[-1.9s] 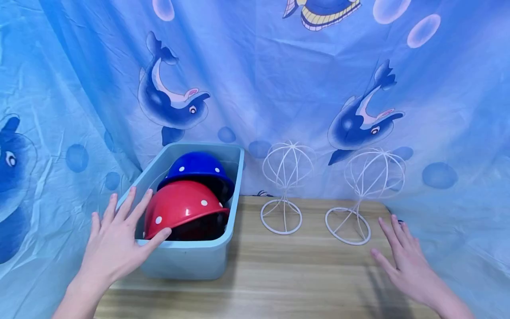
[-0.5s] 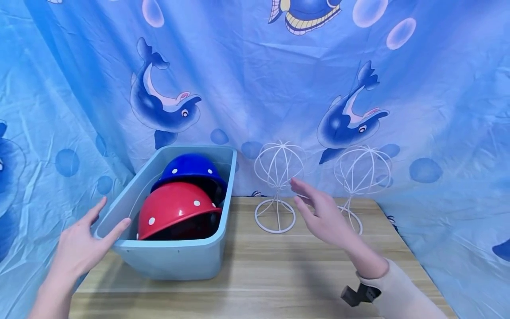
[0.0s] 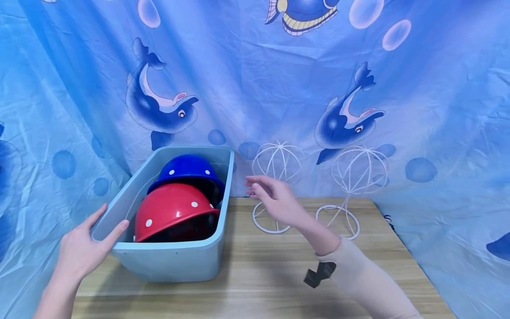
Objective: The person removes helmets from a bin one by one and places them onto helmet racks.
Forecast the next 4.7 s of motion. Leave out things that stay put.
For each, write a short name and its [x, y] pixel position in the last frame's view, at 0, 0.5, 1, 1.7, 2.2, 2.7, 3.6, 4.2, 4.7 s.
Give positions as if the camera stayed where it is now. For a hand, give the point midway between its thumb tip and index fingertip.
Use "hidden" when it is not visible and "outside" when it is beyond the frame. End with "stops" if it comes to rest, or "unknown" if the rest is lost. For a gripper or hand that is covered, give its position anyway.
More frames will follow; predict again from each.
blue hard hat: [188, 173] [188, 173] [188, 173] [185, 169] [186, 168] [183, 167] [183, 144] [202, 123] [226, 106]
right hand: [243, 184] [202, 177] [192, 176] [190, 174] [191, 172] [187, 174] [194, 167] [218, 157] [248, 147]

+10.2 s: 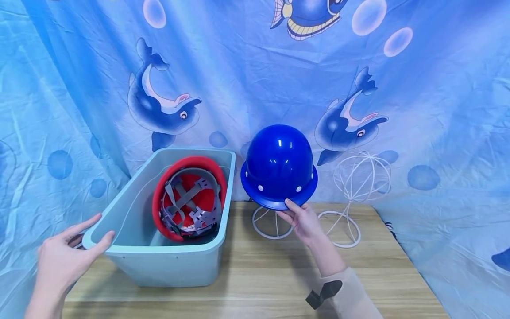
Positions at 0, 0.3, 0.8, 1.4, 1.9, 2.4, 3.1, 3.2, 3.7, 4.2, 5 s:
right hand: [281, 200] [282, 199] [284, 198] [264, 223] [242, 238] [215, 194] [185, 176] [184, 174] [184, 162] [192, 155] [182, 170]

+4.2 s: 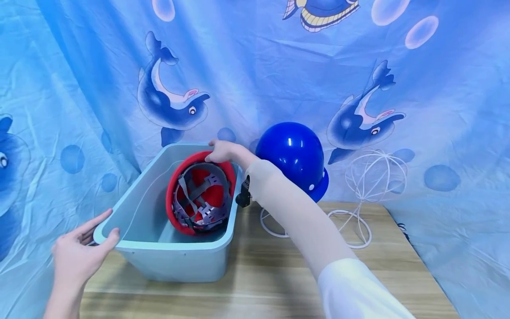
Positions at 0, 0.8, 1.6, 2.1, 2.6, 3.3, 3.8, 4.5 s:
red hard hat: [201, 193] [196, 206] [185, 212] [187, 211] [186, 180] [193, 138] [216, 117] [270, 86]
right hand: [200, 151] [191, 167] [196, 183] [185, 184] [201, 175] [214, 156] [236, 146] [286, 125]

